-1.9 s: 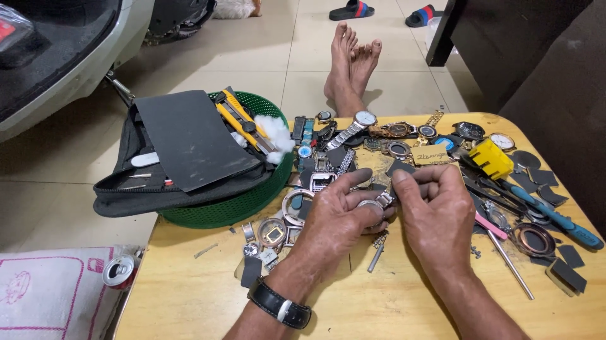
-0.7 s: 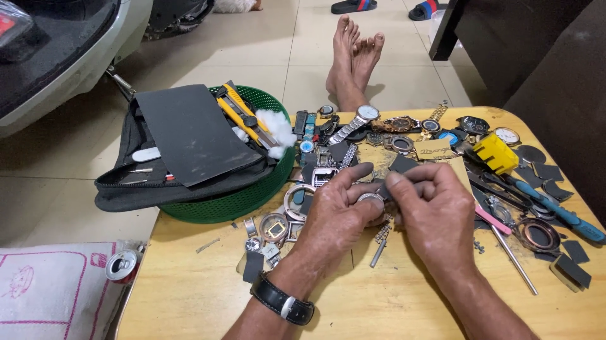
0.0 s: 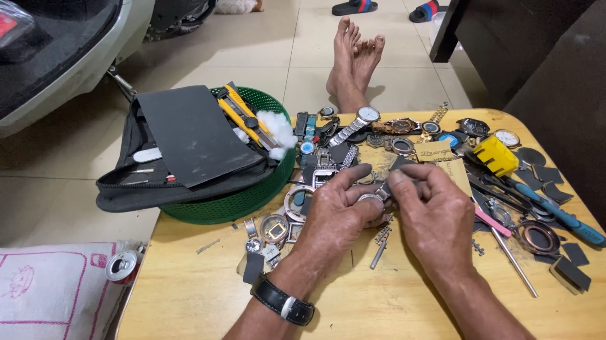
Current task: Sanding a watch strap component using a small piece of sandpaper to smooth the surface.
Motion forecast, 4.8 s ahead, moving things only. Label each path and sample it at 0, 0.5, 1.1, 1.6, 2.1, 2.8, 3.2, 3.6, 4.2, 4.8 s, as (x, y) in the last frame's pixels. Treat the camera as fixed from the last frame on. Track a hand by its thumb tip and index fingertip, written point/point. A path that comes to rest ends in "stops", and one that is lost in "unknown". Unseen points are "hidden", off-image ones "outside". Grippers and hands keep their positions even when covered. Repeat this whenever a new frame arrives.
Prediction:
small dark gray sandpaper piece: (395, 174) (384, 189) (392, 179) (384, 190) (383, 199) (391, 187) (385, 193) (383, 190) (392, 185) (383, 192)
left hand: (379, 209)/(365, 169) (376, 210)/(365, 168) (378, 208)/(364, 170) (379, 199)/(368, 168) (375, 199)/(372, 168) (374, 201)/(359, 162) (371, 200)/(354, 159) (370, 204)/(357, 162) (378, 207)/(371, 171) (377, 205)/(368, 165)
right hand: (398, 172)/(403, 171) (395, 177)/(400, 175) (399, 172)/(405, 175) (394, 178)/(401, 176) (392, 190)/(389, 175) (396, 181)/(398, 171) (394, 184)/(397, 173) (393, 185)/(395, 175) (400, 181)/(402, 172) (394, 188)/(397, 178)

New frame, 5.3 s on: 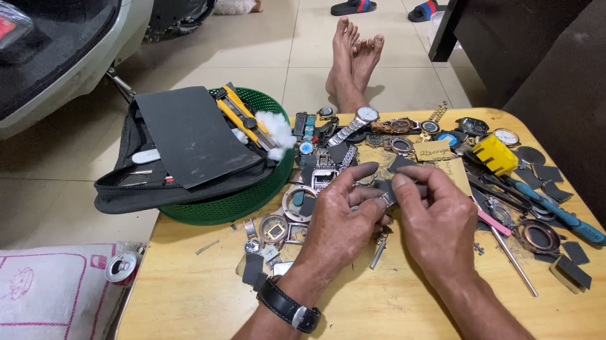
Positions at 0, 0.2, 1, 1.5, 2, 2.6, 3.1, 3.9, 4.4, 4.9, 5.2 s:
silver watch case with metal link strap: (384, 200) (388, 204) (384, 212) (382, 223) (383, 198) (384, 193) (383, 215) (381, 220) (378, 208) (377, 212) (383, 206)
small dark gray sandpaper piece: (385, 187) (385, 188) (382, 192) (398, 189) (391, 189) (404, 190) (384, 195) (384, 196) (386, 194) (386, 196) (391, 187)
left hand: (379, 205)/(374, 166) (383, 203)/(373, 168) (377, 202)/(375, 171) (388, 204)/(383, 192) (379, 204)/(374, 180) (378, 200)/(367, 172) (376, 205)/(371, 172) (374, 197)/(365, 165) (376, 199)/(386, 197) (374, 203)/(385, 183) (380, 209)/(383, 174)
right hand: (399, 184)/(400, 176) (401, 185)/(405, 179) (398, 183)/(396, 181) (407, 183)/(407, 176) (398, 187)/(400, 179) (415, 183)/(418, 173) (391, 191)/(394, 182) (393, 192)/(396, 180) (393, 191)/(394, 176) (393, 191)/(401, 178) (398, 180)/(406, 174)

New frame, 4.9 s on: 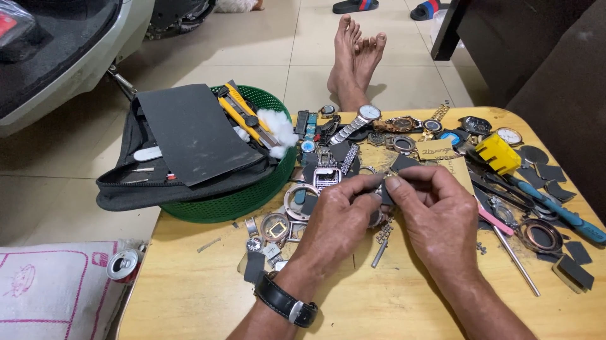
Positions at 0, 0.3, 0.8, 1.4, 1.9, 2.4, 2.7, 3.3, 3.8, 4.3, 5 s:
silver watch case with metal link strap: (377, 210) (383, 204) (387, 204) (381, 199) (380, 200) (378, 199) (379, 201) (372, 192) (374, 194) stops
small dark gray sandpaper piece: (386, 194) (392, 185) (391, 185) (384, 184) (384, 185) (383, 184) (383, 185) (404, 179) (399, 172) (389, 182) (399, 170)
left hand: (374, 201)/(385, 181) (380, 206)/(383, 172) (390, 214)/(373, 174) (383, 205)/(370, 168) (381, 205)/(364, 161) (378, 204)/(360, 165) (380, 205)/(361, 163) (375, 196)/(355, 164) (377, 197)/(355, 163) stops
right hand: (394, 189)/(402, 175) (398, 177)/(407, 171) (402, 174)/(408, 168) (399, 174)/(409, 163) (397, 186)/(407, 169) (399, 181)/(406, 168) (399, 181)/(407, 167) (416, 170)/(423, 158) (399, 178)/(420, 171) (393, 178)/(402, 162) (398, 185)/(410, 162)

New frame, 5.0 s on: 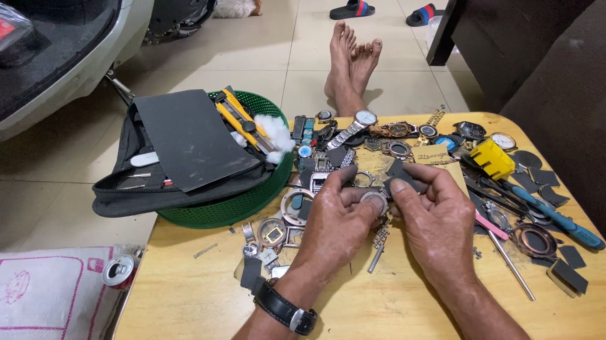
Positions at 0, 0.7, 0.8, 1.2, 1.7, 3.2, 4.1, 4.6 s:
silver watch case with metal link strap: (374, 202) (375, 206) (373, 204) (373, 205) (372, 205) (381, 206) (393, 205) (385, 209)
small dark gray sandpaper piece: (398, 177) (392, 182) (394, 185) (392, 186) (395, 181) (391, 189) (406, 180) (385, 194)
left hand: (375, 203)/(351, 166) (376, 211)/(356, 169) (374, 208)/(353, 168) (377, 210)/(365, 172) (381, 212)/(371, 178) (370, 222)/(378, 164) (384, 213)/(390, 210) (382, 212)/(387, 215)
right hand: (396, 191)/(408, 169) (390, 192)/(398, 174) (390, 196)/(397, 178) (391, 194)/(397, 176) (395, 184)/(403, 170) (393, 190)/(402, 176) (412, 179)/(424, 166) (398, 192)/(417, 166)

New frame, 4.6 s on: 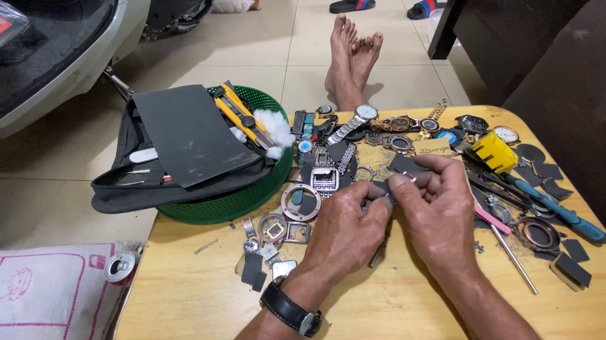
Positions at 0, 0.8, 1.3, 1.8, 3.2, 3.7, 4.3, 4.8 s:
small dark gray sandpaper piece: (385, 188) (403, 171) (394, 180) (400, 171) (396, 176) (389, 187) stops
left hand: (383, 205)/(388, 210) (382, 201)/(390, 201) (380, 199)/(389, 202) (381, 201)/(390, 205) (376, 207)/(398, 193) (379, 206)/(394, 206) (370, 202)/(386, 204) (378, 205)/(395, 205)
right hand: (399, 185)/(419, 159) (397, 185)/(408, 163) (396, 185)/(395, 161) (402, 181)/(409, 162) (399, 171)/(411, 165) (399, 175)/(413, 162) (389, 181)/(404, 162) (403, 173)/(409, 163)

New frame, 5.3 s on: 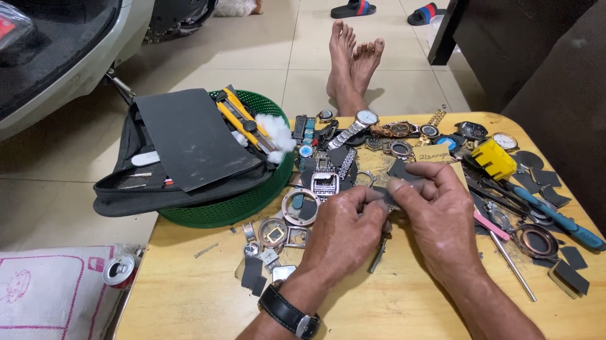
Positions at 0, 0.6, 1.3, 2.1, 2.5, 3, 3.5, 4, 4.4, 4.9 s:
silver watch case with metal link strap: (389, 211) (386, 218) (386, 208) (375, 209) (374, 208) (376, 210) (377, 210) (379, 211) (378, 212) (394, 205)
small dark gray sandpaper piece: (386, 194) (385, 196) (382, 203) (395, 179) (393, 180) (394, 176) (394, 176) (396, 175) (402, 175) (403, 175)
left hand: (376, 211)/(389, 211) (379, 208)/(385, 212) (382, 207)/(389, 207) (376, 218)/(369, 173) (375, 218)/(367, 172) (378, 221)/(372, 171) (379, 221)/(371, 170) (380, 220)/(369, 173) (378, 220)/(371, 172) (391, 215)/(393, 206)
right hand: (392, 181)/(407, 166) (394, 190)/(401, 172) (385, 197)/(396, 169) (392, 189)/(400, 170) (388, 192)/(396, 171) (389, 188)/(395, 168) (387, 190)/(398, 165) (396, 182)/(400, 165) (391, 189)/(407, 162) (409, 181)/(418, 163)

